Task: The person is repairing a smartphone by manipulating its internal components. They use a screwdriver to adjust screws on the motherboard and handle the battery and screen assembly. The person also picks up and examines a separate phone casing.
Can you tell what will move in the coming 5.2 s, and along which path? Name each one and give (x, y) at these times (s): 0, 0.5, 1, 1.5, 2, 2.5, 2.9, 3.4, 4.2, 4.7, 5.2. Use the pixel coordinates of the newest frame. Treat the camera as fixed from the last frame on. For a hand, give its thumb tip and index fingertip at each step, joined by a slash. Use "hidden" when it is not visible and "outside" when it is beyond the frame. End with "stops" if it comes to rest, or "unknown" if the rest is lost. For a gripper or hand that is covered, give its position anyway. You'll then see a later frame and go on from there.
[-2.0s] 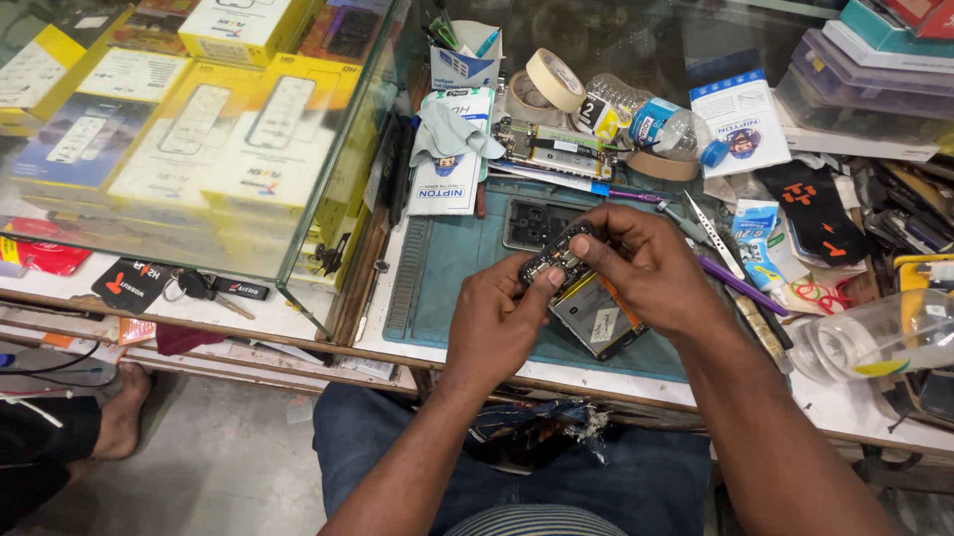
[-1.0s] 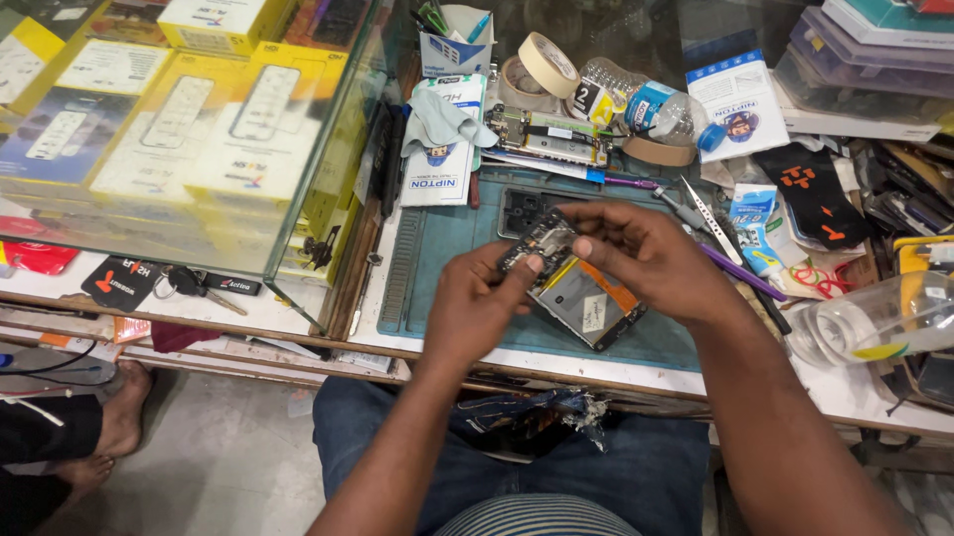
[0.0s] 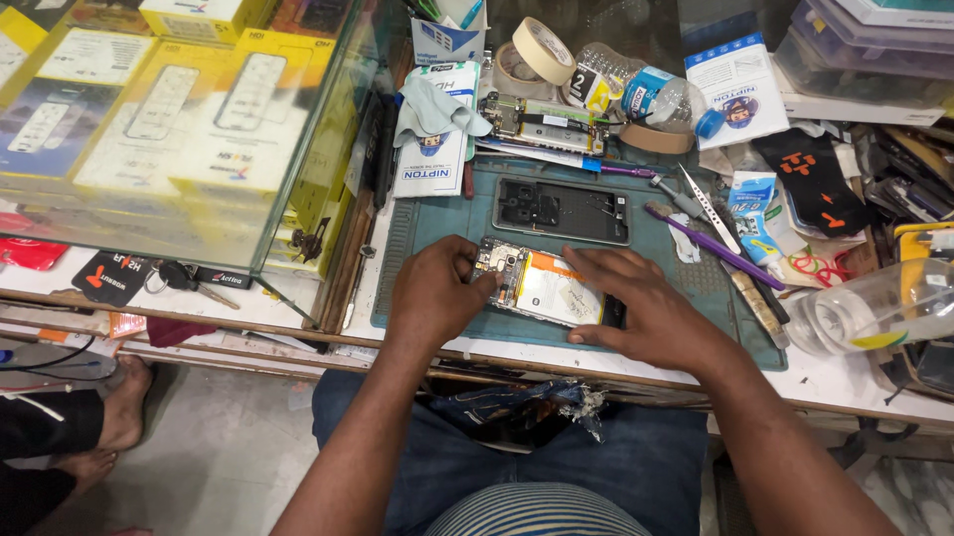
opened smartphone with orange and white battery: (547, 287) (558, 293) (562, 292) (555, 289) (550, 290) (553, 294) (548, 296) (556, 298) (566, 297) stops
grey phone casing frame with black camera section: (560, 210) (560, 210) (560, 210) (560, 210) (560, 210) (560, 210) (560, 210) (560, 210) (598, 225) (580, 210) (580, 205)
left hand: (498, 281)/(472, 263) (507, 289)/(483, 259) (511, 289)/(491, 249) (513, 289)/(494, 249) (513, 291)/(494, 249) (512, 293)/(492, 251) (510, 294)/(491, 253) (506, 290)/(487, 246) (493, 286)/(494, 250) (484, 290)/(486, 248) (490, 285)/(486, 247)
right hand: (574, 343)/(565, 254) (593, 344)/(582, 268) (594, 343)/(585, 277) (552, 296)/(545, 271) (549, 294)/(540, 269) (561, 287)/(539, 270) (554, 293)/(538, 274) (566, 267)/(556, 240) (603, 251)/(596, 177) (598, 251)/(593, 184) (597, 254)/(588, 222)

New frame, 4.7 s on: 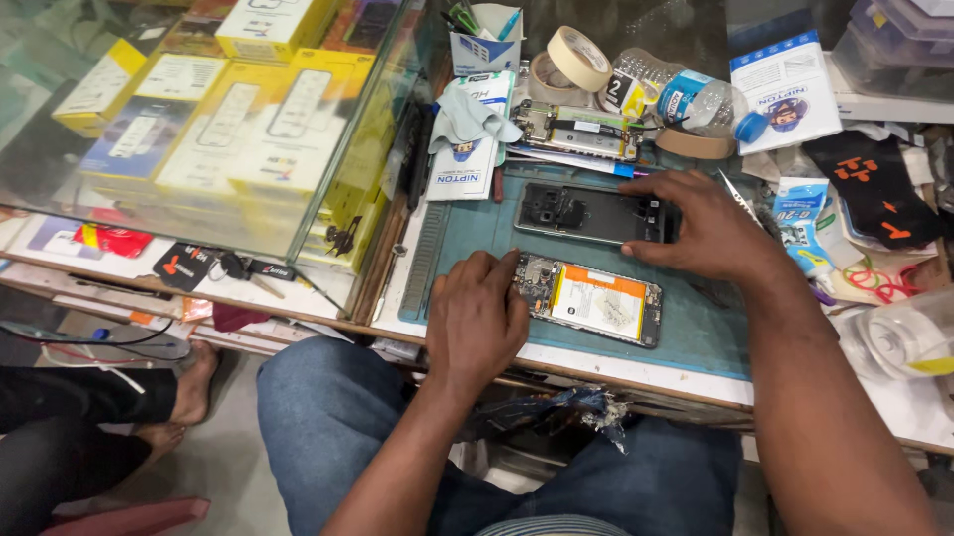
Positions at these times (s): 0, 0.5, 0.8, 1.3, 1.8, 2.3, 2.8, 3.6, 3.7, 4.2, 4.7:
grey phone casing frame with black camera section: (593, 214) (591, 215) (591, 214) (589, 221) (589, 218) (600, 219) (601, 215) (600, 228) (601, 225) (611, 211) (650, 190)
left hand: (511, 293)/(514, 253) (516, 289)/(514, 252) (518, 276)/(521, 236) (531, 269)/(530, 235) (531, 263)/(531, 230) (543, 266)/(528, 229) (545, 264)/(532, 230) (559, 264)/(531, 248) (563, 266)/(531, 251) (580, 284)/(532, 220) (570, 270)/(533, 225)
right hand: (631, 259)/(627, 192) (630, 262)/(622, 230) (627, 263)/(624, 231) (625, 263)/(644, 225) (626, 260)/(647, 208) (639, 268)/(626, 190) (602, 265)/(616, 196) (601, 274)/(616, 206) (603, 274)/(617, 207) (617, 263)/(631, 191) (652, 251)/(660, 181)

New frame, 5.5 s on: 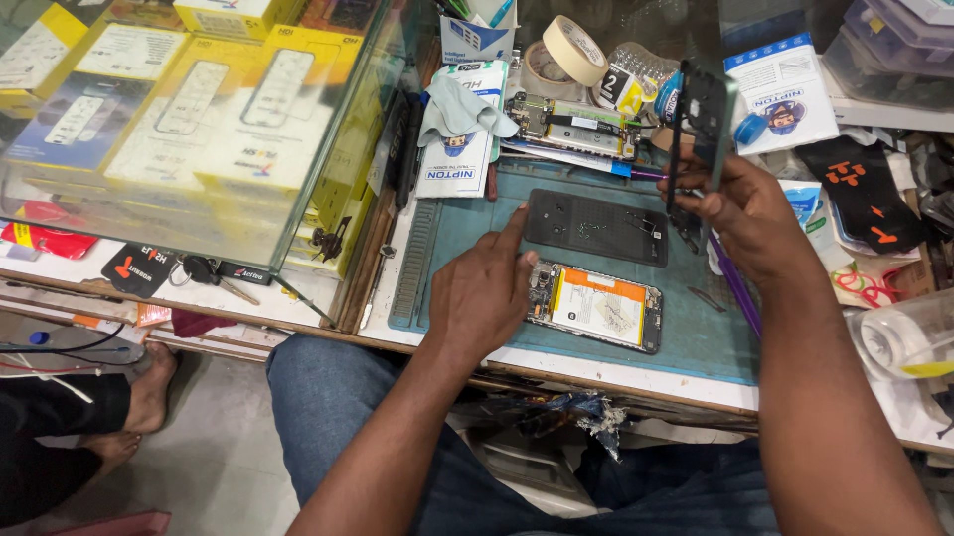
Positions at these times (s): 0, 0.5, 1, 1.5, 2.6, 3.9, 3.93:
opened smartphone with orange and white battery: (592, 304) (595, 302) (585, 301) (581, 303) (589, 310) (580, 285) (574, 285)
grey phone casing frame with black camera section: (696, 152) (640, 242) (584, 295) (580, 299) (588, 304) (577, 280) (571, 280)
left hand: (535, 256)/(520, 205) (513, 255)/(513, 230) (511, 257)/(507, 237) (520, 264)/(508, 241) (548, 348)/(514, 245) (497, 268)/(567, 235) (497, 276)/(573, 235)
right hand: (712, 204)/(681, 152) (644, 309)/(651, 216) (604, 352)/(614, 259) (600, 351)/(605, 260) (603, 322)/(603, 263) (607, 280)/(595, 252) (602, 282)/(589, 253)

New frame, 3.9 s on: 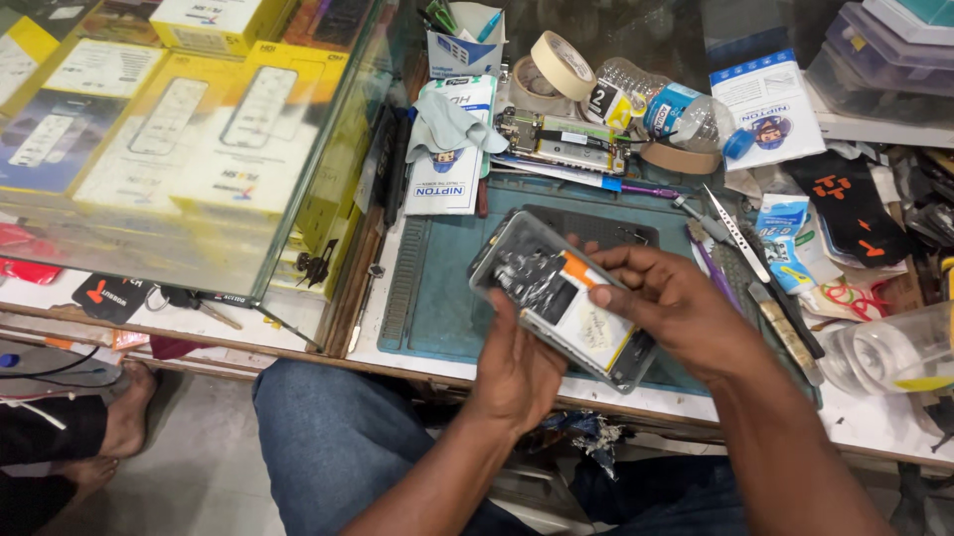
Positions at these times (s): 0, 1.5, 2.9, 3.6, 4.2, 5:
opened smartphone with orange and white battery: (566, 301) (551, 298) (547, 305) (549, 310) (555, 307) (565, 311)
left hand: (490, 294)/(566, 251) (517, 280)/(558, 258) (506, 285)/(568, 266) (564, 303)/(573, 272) (565, 300)/(587, 263) (569, 311)/(591, 267)
right hand: (594, 298)/(581, 267) (557, 366)/(578, 265) (591, 389)/(570, 365) (578, 399)/(579, 364) (650, 347)/(633, 386) (640, 340)/(614, 376)

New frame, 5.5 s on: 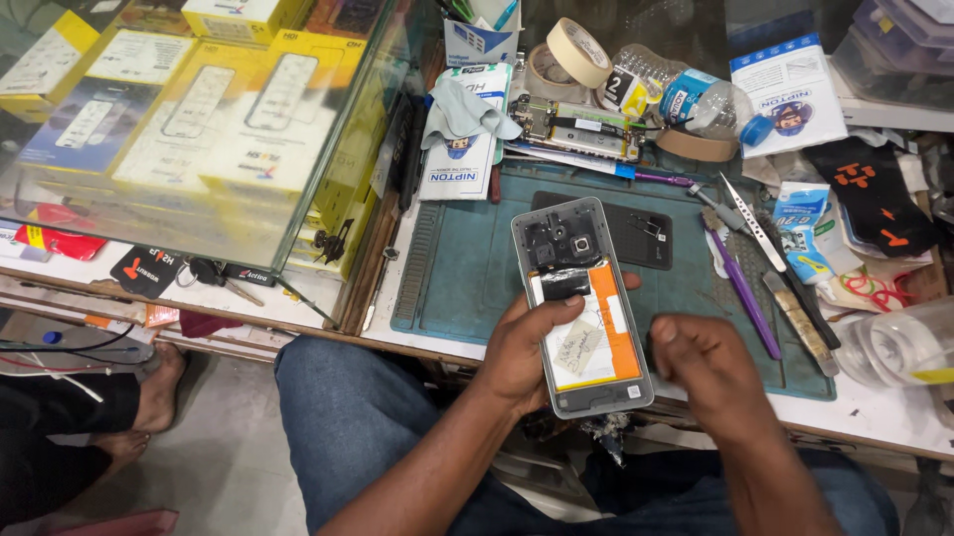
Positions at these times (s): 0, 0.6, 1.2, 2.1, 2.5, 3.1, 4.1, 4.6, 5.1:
opened smartphone with orange and white battery: (581, 308) (596, 317) (606, 335) (612, 357) (614, 378) (611, 374) (604, 353) (614, 352) (618, 333)
grey phone casing frame with black camera section: (581, 305) (596, 314) (606, 332) (612, 354) (614, 375) (611, 371) (604, 350) (614, 349) (618, 331)
left hand: (577, 304)/(609, 275) (590, 309)/(610, 304) (605, 330)/(624, 321) (617, 352)/(634, 342) (621, 377)/(627, 371) (617, 379)/(623, 374) (601, 350)/(619, 331) (572, 287)/(616, 320) (569, 287)/(605, 314)
right hand: (661, 326)/(654, 368) (649, 301)/(609, 320) (657, 265)/(618, 294) (663, 245)/(635, 278) (644, 259)/(640, 297) (641, 258)/(637, 299) (663, 275)/(640, 312) (666, 273)/(632, 297) (681, 258)/(650, 272)

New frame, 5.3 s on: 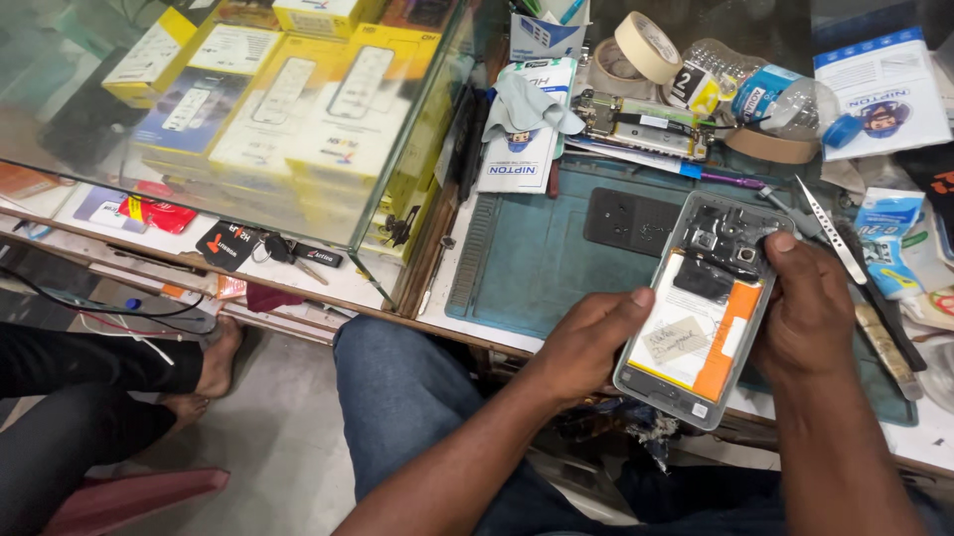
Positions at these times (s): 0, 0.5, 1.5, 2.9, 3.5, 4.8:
opened smartphone with orange and white battery: (702, 308) (708, 310) (680, 272) (646, 284) (651, 328) (653, 300)
grey phone casing frame with black camera section: (702, 305) (708, 307) (680, 269) (645, 281) (650, 327) (652, 298)
left hand: (642, 294)/(675, 328) (652, 306)/(683, 322) (639, 293)/(656, 302) (585, 249)/(624, 288) (581, 241)/(600, 273) (586, 264)/(589, 221)
right hand: (777, 242)/(740, 249) (788, 237)/(748, 248) (733, 307)/(692, 312) (729, 316)/(698, 326) (734, 319)/(708, 340) (707, 297)/(707, 292)

